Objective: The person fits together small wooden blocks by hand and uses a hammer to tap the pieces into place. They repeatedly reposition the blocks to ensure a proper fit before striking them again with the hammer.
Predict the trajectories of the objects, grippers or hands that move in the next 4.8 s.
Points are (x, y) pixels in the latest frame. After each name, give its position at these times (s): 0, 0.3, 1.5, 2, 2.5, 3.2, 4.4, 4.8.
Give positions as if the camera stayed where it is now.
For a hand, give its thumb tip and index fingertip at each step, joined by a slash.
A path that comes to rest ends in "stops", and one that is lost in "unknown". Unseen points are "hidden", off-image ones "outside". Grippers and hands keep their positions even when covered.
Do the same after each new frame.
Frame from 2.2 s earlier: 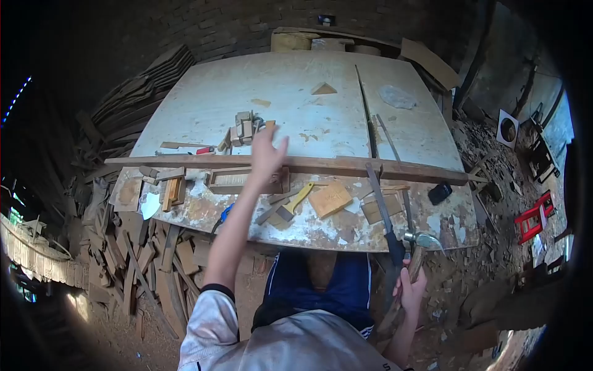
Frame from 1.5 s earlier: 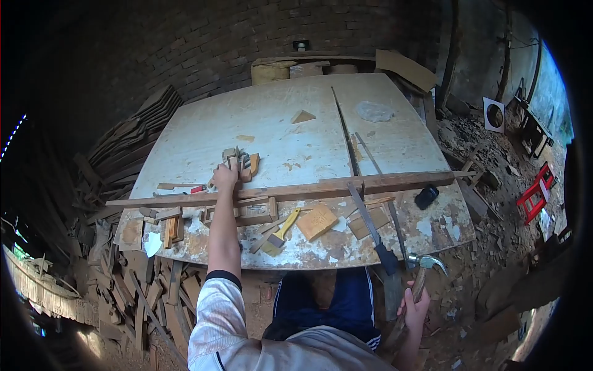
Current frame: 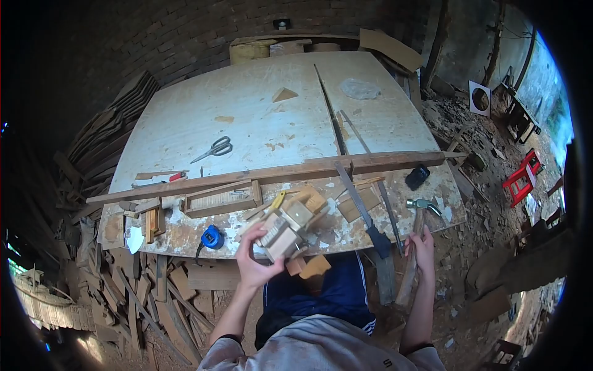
cluster of joined pale wooden blocks: (286, 229) (299, 240) (311, 228) (312, 226) stops
T-shaped orange and brown wooden piece: (309, 266) (320, 272) (328, 262) (327, 261) (339, 259) (338, 262) (341, 257) (338, 274)
left hand: (282, 257)/(264, 233) (298, 265)/(279, 245) (311, 254)/(296, 229) (312, 255)/(297, 227) (312, 253)/(302, 227) (312, 253)/(302, 228) (327, 258)/(332, 267) (326, 259)/(331, 262)
right hand: (411, 233)/(413, 224) (414, 237)/(433, 218) (319, 274)/(318, 263) (313, 260)/(307, 261) (325, 266)/(328, 268) (326, 268)/(334, 271) (332, 259)/(334, 267) (325, 274)/(333, 267)

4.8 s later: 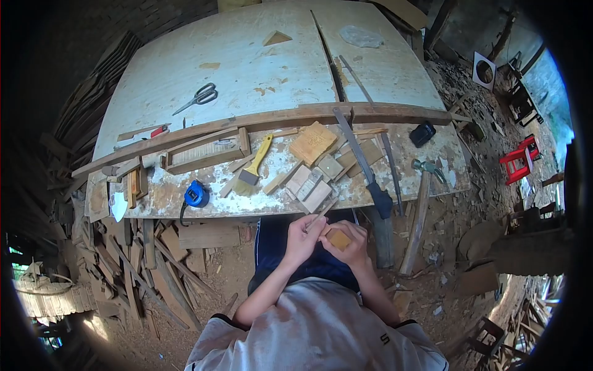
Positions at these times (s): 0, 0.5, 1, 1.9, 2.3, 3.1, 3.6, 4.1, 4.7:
T-shaped orange and brown wooden piece: (335, 235) (334, 220) (341, 218) (350, 241) (332, 248) (324, 218) (314, 248) (322, 272) (325, 254)
left hand: (322, 218)/(327, 221) (316, 221)/(323, 219) (315, 177)/(305, 157) (317, 169)/(307, 154) (327, 216)/(326, 209) (303, 213)/(309, 217) (302, 227)/(296, 254) (310, 252)/(294, 280) (303, 237)/(307, 257)
right hand: (321, 236)/(331, 228) (321, 225)/(332, 211) (330, 216)/(321, 208) (341, 245)/(347, 222) (320, 243)/(331, 219) (313, 235)/(314, 226) (313, 263)/(317, 247) (331, 291)/(340, 274) (323, 269)/(333, 257)

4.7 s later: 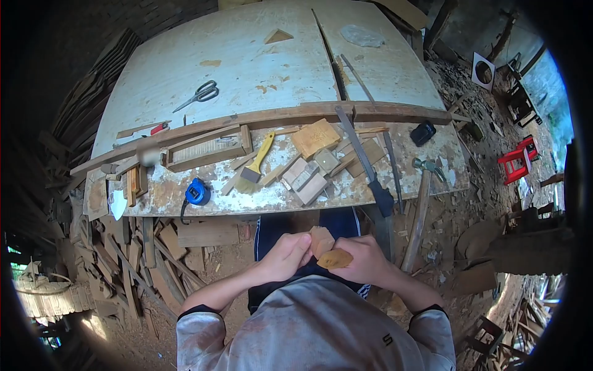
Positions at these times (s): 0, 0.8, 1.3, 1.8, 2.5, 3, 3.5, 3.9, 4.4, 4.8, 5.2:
claw hammer with wooden handle: (423, 198) (423, 198) (423, 198) (423, 198) (423, 198) (423, 198) (423, 198) (423, 198) (423, 198) (422, 199) (439, 196)
T-shaped orange and brown wooden piece: (329, 251) (332, 248) (330, 258) (329, 263) (337, 266) (344, 254) (334, 231) (337, 238) (272, 189) (237, 156) (244, 162)
left hand: (308, 235)/(311, 254) (320, 237)/(318, 244) (317, 249)/(314, 252) (316, 254)/(311, 256) (323, 254)/(318, 269) (328, 243)/(327, 257) (319, 227)/(321, 218) (323, 241)/(315, 204) (261, 194)/(244, 170) (232, 165)/(211, 155) (295, 195)/(283, 175)
right hand: (327, 266)/(337, 254) (321, 255)/(326, 251) (318, 269)/(321, 263) (319, 276)/(324, 270) (334, 272)/(338, 266) (330, 260)/(336, 247) (332, 249)/(333, 230) (352, 231)/(333, 242) (420, 212)/(427, 201) (410, 220)/(408, 215) (417, 227)/(418, 218)

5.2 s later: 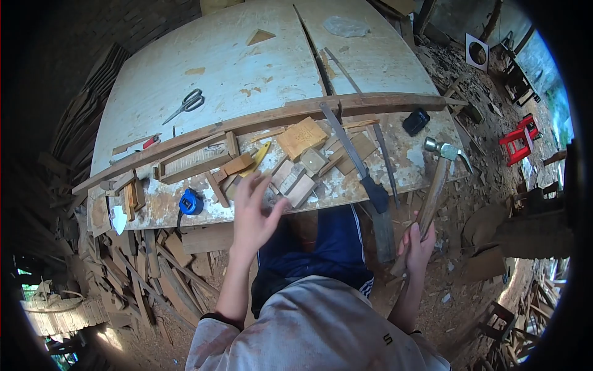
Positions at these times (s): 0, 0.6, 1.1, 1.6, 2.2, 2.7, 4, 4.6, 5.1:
claw hammer with wooden handle: (435, 188) (373, 209) (371, 204) (356, 210) (354, 217) (371, 231) (368, 218) (366, 213) (365, 209)
cluster of joined pale wooden blocks: (299, 177) (297, 170) (296, 171) (296, 171) (301, 171) (304, 167) (289, 171) (294, 143) (292, 160)
left hand: (281, 200)/(267, 180) (292, 188)/(289, 174) (293, 194)/(285, 184) (297, 185)/(284, 172) (302, 179)/(286, 167) (308, 174)/(292, 153) (285, 194)/(261, 151) (304, 129)/(264, 135) (309, 128)/(267, 138)
right hand: (413, 223)/(414, 213) (362, 238)/(366, 237) (363, 232)/(367, 227) (352, 238)/(358, 231) (351, 242)/(357, 235) (351, 252)/(360, 243) (359, 247)/(363, 245) unknown

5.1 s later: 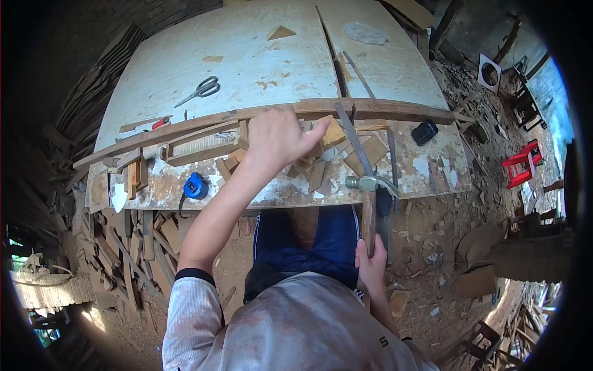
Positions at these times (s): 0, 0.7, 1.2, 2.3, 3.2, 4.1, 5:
claw hammer with wooden handle: (369, 211) (351, 215) (355, 211) (359, 204) (359, 207) (379, 169) (349, 213)
cluster of joined pale wooden blocks: (305, 154) (300, 148) (306, 140) (291, 170) (287, 163) (299, 169) (304, 163)
left hand: (327, 124)/(283, 129) (310, 146)/(283, 124) (318, 133)/(290, 125) (280, 161)/(270, 152) (281, 193)/(264, 134) (308, 195)/(288, 142) (309, 167)/(284, 145)
right hand: (360, 240)/(361, 245) (344, 242)/(352, 234) (350, 235)/(360, 223) (352, 236)/(350, 237) (352, 236)/(351, 237) (376, 205)/(382, 192) (349, 242)/(358, 226)

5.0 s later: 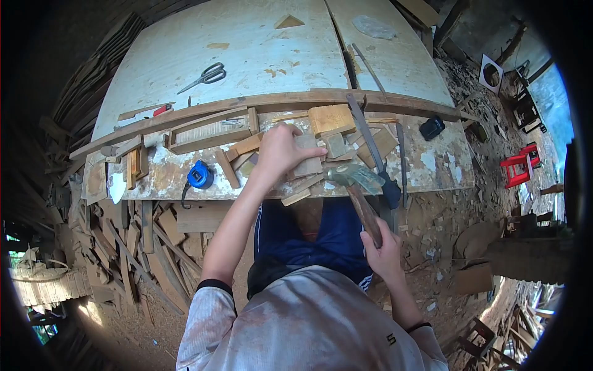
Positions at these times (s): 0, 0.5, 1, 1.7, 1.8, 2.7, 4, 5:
claw hammer with wooden handle: (362, 204) (372, 213) (372, 212) (390, 204) (391, 201) (408, 194) (374, 193) (409, 187)
cluster of joined pale wooden blocks: (317, 152) (324, 130) (331, 118) (333, 162) (333, 161) (328, 154) (335, 154) (339, 112)
left hand: (322, 157)/(296, 134) (331, 135)/(298, 117) (333, 120)/(303, 106) (331, 176)/(317, 159) (328, 176)/(317, 157) (323, 158)/(306, 141) (328, 158)/(344, 119) (355, 99)/(334, 83)
right hand: (362, 234)/(370, 218) (362, 232)/(374, 214) (366, 231)/(377, 213) (383, 229)/(392, 217) (384, 227)/(394, 216) (394, 224)/(407, 208) (372, 223)/(381, 207) (403, 223)/(415, 206)

